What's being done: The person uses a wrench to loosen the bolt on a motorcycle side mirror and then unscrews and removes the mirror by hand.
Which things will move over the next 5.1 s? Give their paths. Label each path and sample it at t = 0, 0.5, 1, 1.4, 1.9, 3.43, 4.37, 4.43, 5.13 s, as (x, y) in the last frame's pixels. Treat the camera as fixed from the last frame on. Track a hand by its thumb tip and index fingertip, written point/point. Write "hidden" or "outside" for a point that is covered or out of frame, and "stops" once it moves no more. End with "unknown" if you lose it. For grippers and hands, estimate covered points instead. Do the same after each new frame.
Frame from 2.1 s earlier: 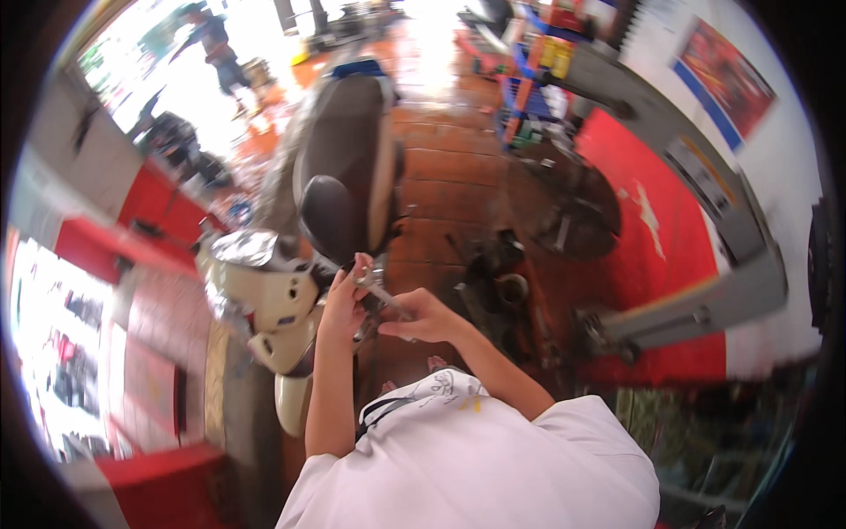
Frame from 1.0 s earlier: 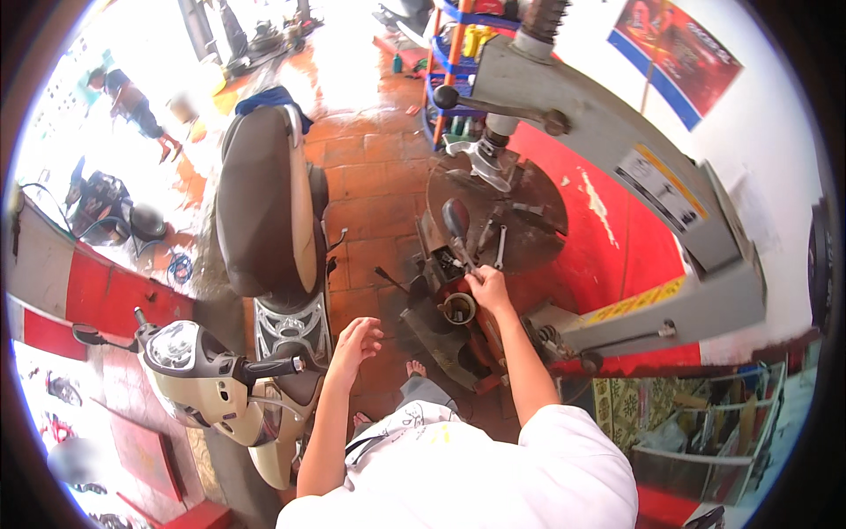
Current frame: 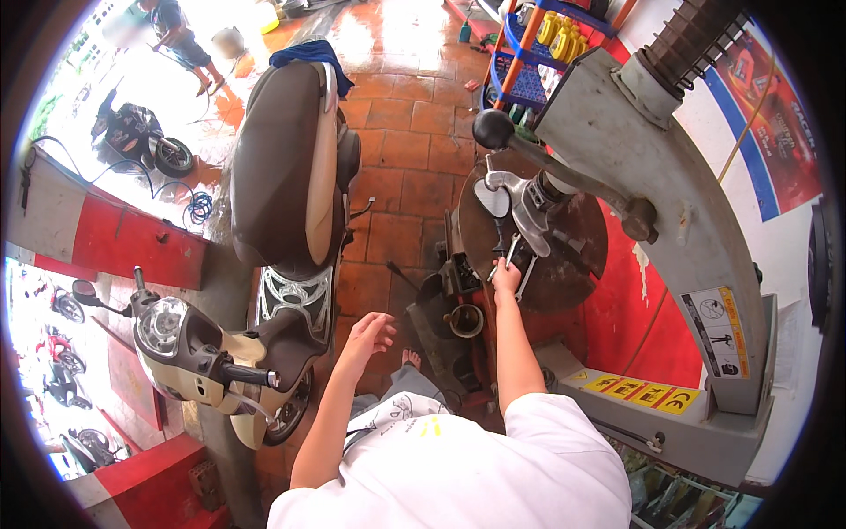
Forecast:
large silver wrench: (506, 258) (503, 260) (350, 279) (183, 367) (120, 297) (130, 269) stops
left hand: (381, 317)/(391, 321) (373, 325)/(384, 328) (323, 424)/(337, 411) (187, 436)/(191, 428) (141, 357)/(145, 350) (140, 304)/(142, 300) (138, 298)/(142, 299) (141, 299)/(146, 301) (142, 300)/(149, 299)
right hand: (502, 256)/(494, 261) (502, 269)/(494, 268) (364, 301)/(353, 298) (190, 378)/(196, 370) (131, 315)/(137, 302) (142, 295)/(142, 285) (142, 292)/(144, 287) (142, 291)/(144, 287) (137, 296)/(140, 289)

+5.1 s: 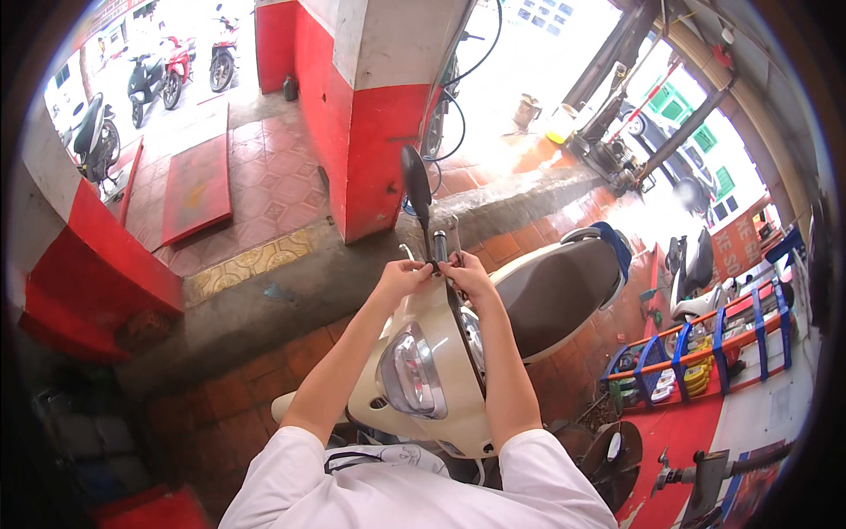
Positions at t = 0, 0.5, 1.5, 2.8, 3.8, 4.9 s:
large silver wrench: (457, 241) (460, 238) (448, 250) (405, 269) stops
left hand: (431, 267)/(428, 271) (430, 266)/(427, 268) (429, 257)/(429, 258) (396, 263)/(392, 267) (413, 269)/(401, 266) (415, 279)/(391, 275)
right hand: (437, 262)/(449, 265) (437, 261)/(454, 262) (441, 265)/(446, 277) (461, 298)/(467, 289) (435, 273)/(434, 254) (408, 214)/(413, 225)

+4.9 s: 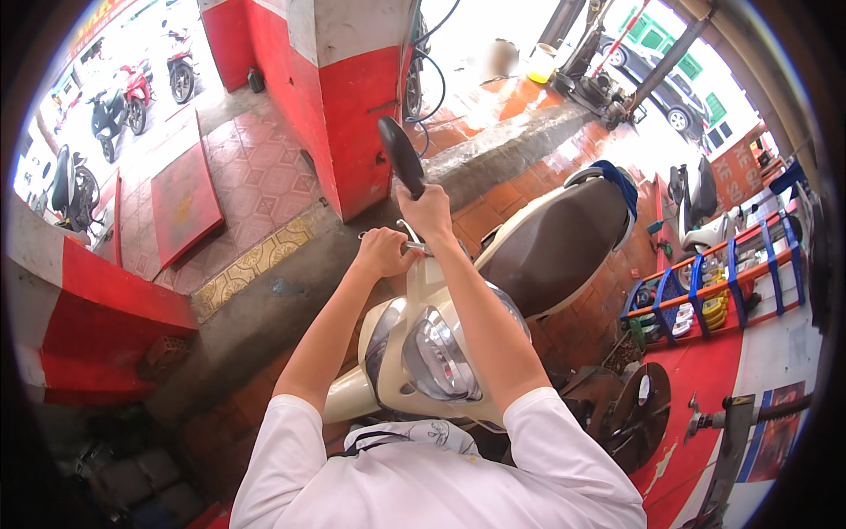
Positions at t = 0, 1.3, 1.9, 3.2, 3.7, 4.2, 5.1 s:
black side mirror: (402, 159) (478, 226) (386, 207) (405, 219) (366, 188) (392, 156) (497, 153)
large silver wrench: (410, 245) (410, 265) (384, 272) (390, 264) (396, 255) stops
left hand: (421, 255)/(395, 255) (418, 278)/(402, 285) (388, 283)/(377, 293) (394, 267)/(386, 274) (393, 264)/(386, 273) (387, 264)/(380, 273) (394, 267)/(386, 274)
right hand: (401, 189)/(408, 199) (451, 223)/(449, 215) (397, 227)/(405, 207) (414, 225)/(421, 216) (399, 205)/(406, 206) (400, 188)/(407, 186) (460, 167)/(462, 183)

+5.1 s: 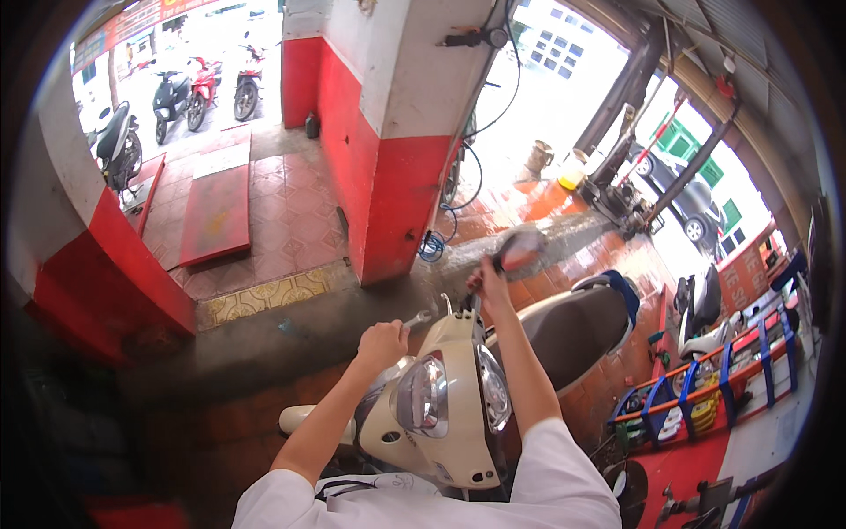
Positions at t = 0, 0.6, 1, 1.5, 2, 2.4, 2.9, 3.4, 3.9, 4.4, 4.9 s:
black side mirror: (520, 251) (461, 231) (531, 259) (496, 296) (607, 314) outside outside outside outside outside (621, 513)
large silver wrench: (412, 323) (410, 326) (401, 329) (408, 329) (412, 330) (433, 442) outside outside outside outside outside
left hand: (411, 330)/(401, 335) (403, 334)/(394, 339) (395, 337)/(387, 343) (403, 335)/(395, 341) (403, 343)/(396, 346) (421, 448)/(421, 450) outside outside outside outside outside
right hand: (486, 257)/(485, 272) (444, 258)/(451, 267) (483, 260)/(484, 274) (466, 299)/(468, 300) (550, 276)/(552, 304) (613, 488)/(606, 503) outside outside outside outside outside/(612, 528)

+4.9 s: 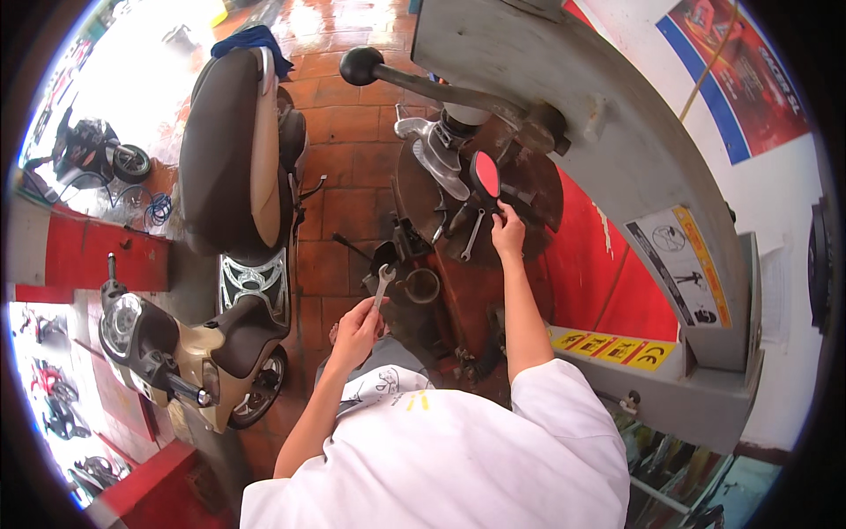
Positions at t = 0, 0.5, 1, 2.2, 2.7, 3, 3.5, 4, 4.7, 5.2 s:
large silver wrench: (381, 291) (389, 298) (434, 289) (480, 247) (493, 278) (482, 271) (493, 269) (470, 280) (501, 292) (523, 312)
slim silver wrench: (473, 235) (473, 235) (473, 235) (473, 235) (473, 235) (464, 252) (465, 273) (451, 328) (412, 281) (466, 256)
left hand: (376, 310)/(387, 302) (391, 301)/(398, 295) (436, 297)/(438, 290) (408, 329)/(409, 323) (411, 332)/(413, 326) (406, 332)/(407, 327) (401, 328)/(403, 322) (430, 333)/(436, 335) (419, 301)/(422, 292) (464, 274)/(462, 270)
right hand: (496, 215)/(500, 203) (495, 211)/(499, 198) (441, 306)/(429, 308) (469, 256)/(474, 267) (485, 274)/(480, 276) (465, 269)/(461, 274) (480, 287)/(482, 289) (471, 303)/(468, 305) (502, 292)/(492, 299) (524, 303)/(516, 310)

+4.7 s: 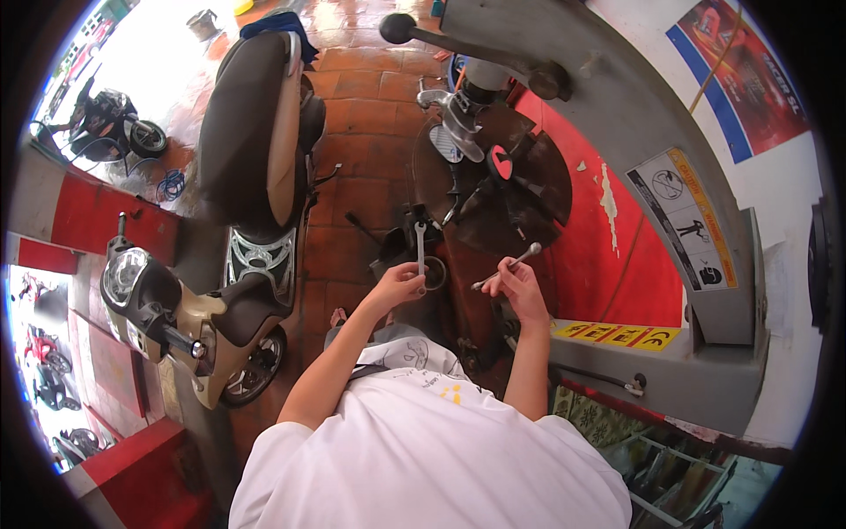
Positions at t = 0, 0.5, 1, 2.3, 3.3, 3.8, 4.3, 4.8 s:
large silver wrench: (508, 267) (528, 293) (494, 260) (486, 251) (482, 233) (486, 231) (485, 233) (492, 251)
slim silver wrench: (420, 251) (474, 240) (479, 235) stops
left hand: (425, 277)/(429, 270) (470, 261)/(469, 258) (468, 253)/(469, 256) (466, 252)/(467, 257) (451, 262)/(451, 265) (367, 270)/(370, 270) (342, 286)/(346, 286) (377, 274)/(382, 275)
right hand: (509, 267)/(499, 273) (530, 284)/(521, 292) (498, 250)/(499, 261) (476, 247)/(482, 251) (479, 226)/(482, 232) (473, 230)/(485, 231) (474, 229)/(482, 232) (497, 243)/(484, 246)

